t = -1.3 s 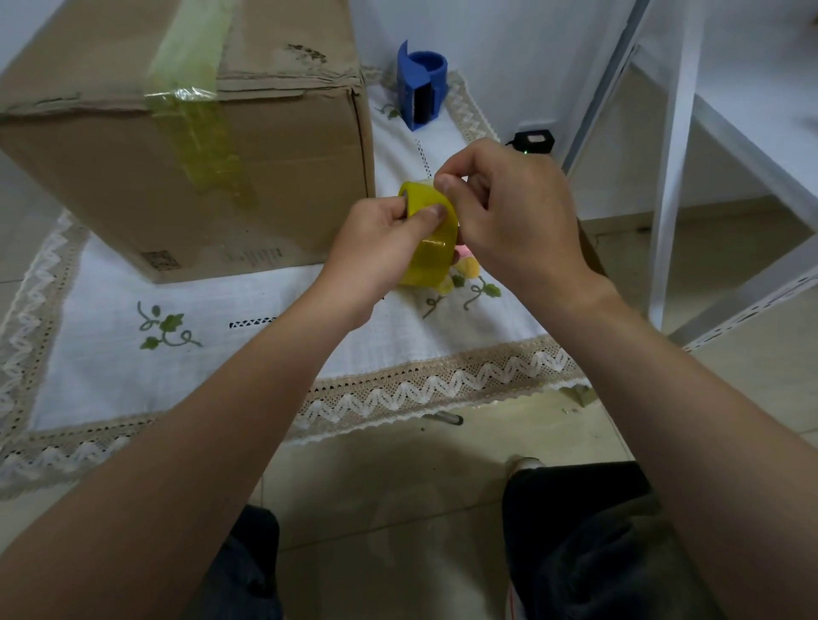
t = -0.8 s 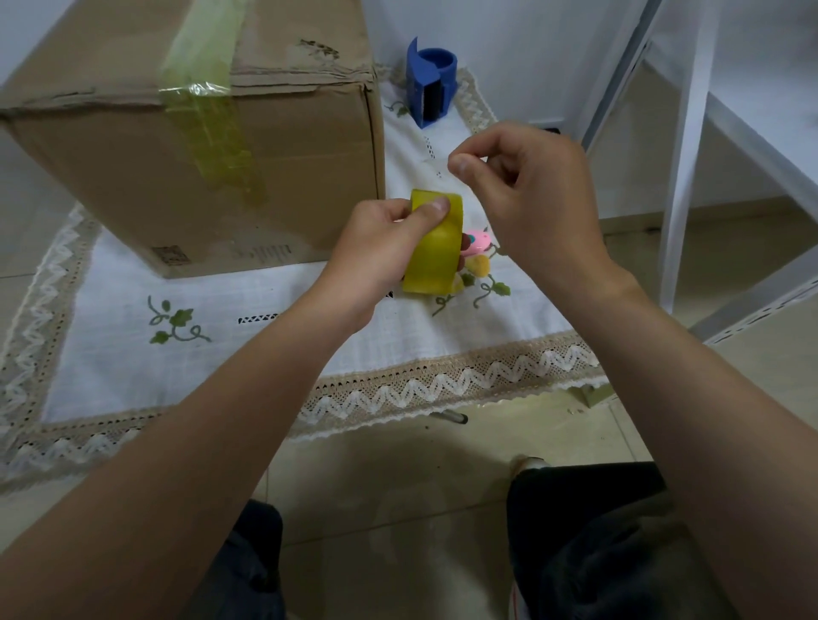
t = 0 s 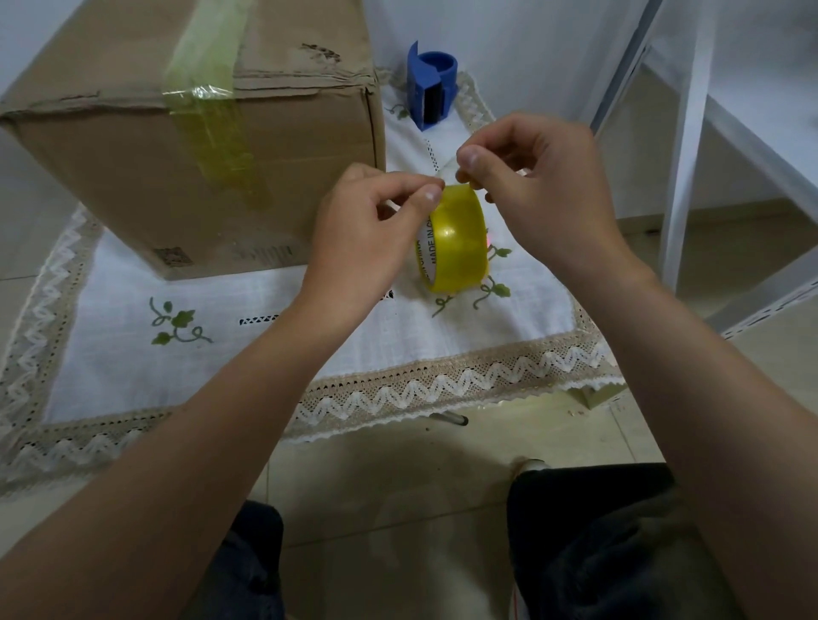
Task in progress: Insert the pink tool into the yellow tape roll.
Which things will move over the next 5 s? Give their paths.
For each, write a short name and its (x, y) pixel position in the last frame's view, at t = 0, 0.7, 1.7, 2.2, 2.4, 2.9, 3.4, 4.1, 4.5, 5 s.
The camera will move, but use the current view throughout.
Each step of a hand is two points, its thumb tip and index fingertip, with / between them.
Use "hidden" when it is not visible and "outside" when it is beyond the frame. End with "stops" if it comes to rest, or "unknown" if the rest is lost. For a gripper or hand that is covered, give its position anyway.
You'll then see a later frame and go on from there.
yellow tape roll: (451, 238) (447, 257) (442, 253) (446, 254) (446, 254) (448, 254) (436, 253) (436, 257) stops
left hand: (434, 182)/(446, 176) (410, 176)/(420, 157) (424, 198)/(424, 192) (425, 198)/(430, 184) (419, 197)/(417, 187) (445, 201)/(438, 187) (442, 191)/(446, 194) (419, 189)/(427, 191) (428, 187)/(433, 194) (426, 189)/(434, 188)
right hand: (466, 151)/(458, 156) (457, 170)/(452, 175) (459, 167)/(454, 176) (458, 168)/(452, 176) (457, 169)/(452, 176) (457, 169)/(451, 176) (452, 170)/(447, 177) (450, 185)/(450, 164) (455, 184)/(448, 204) (463, 169)/(455, 179)

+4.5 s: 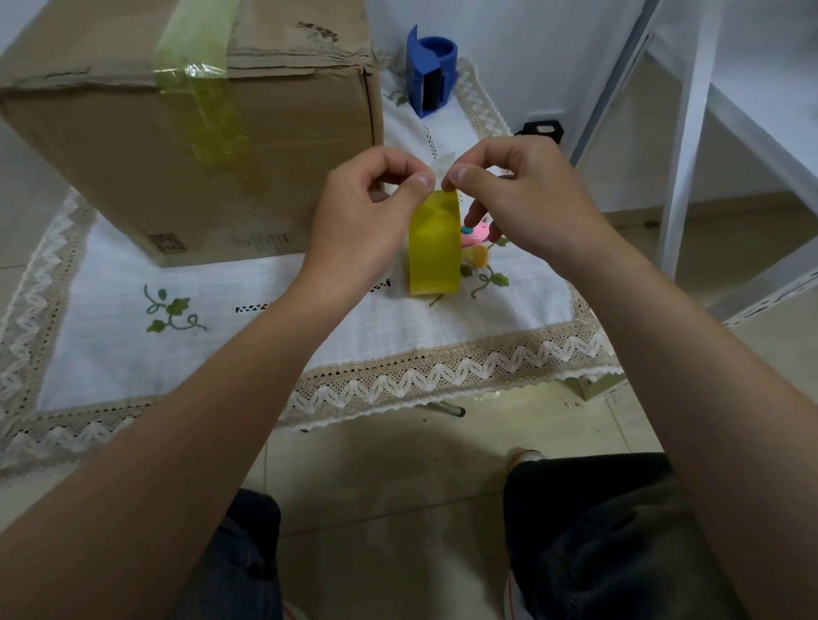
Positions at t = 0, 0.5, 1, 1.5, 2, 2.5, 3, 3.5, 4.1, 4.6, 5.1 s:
yellow tape roll: (435, 243) (438, 248) (437, 247) (436, 246) (438, 248) (444, 246) (448, 248) (456, 200) (449, 166) (491, 173) (489, 172)
left hand: (427, 173)/(433, 179) (425, 174)/(433, 174) (424, 170)/(429, 169) (423, 172)/(429, 171) (428, 177)/(433, 170) (439, 202)/(409, 198) (451, 223)/(425, 191) (458, 205)/(430, 196) (428, 164)/(445, 170) (426, 201)/(442, 198) (416, 203)/(436, 202)
right hand: (455, 170)/(448, 190) (463, 155)/(454, 166) (455, 162)/(447, 169) (448, 172)/(442, 176) (439, 181)/(434, 183) (443, 174)/(442, 189) (452, 189)/(447, 185) (448, 170)/(453, 196) (453, 175)/(446, 177) (485, 205)/(478, 189) (452, 229)/(468, 222)

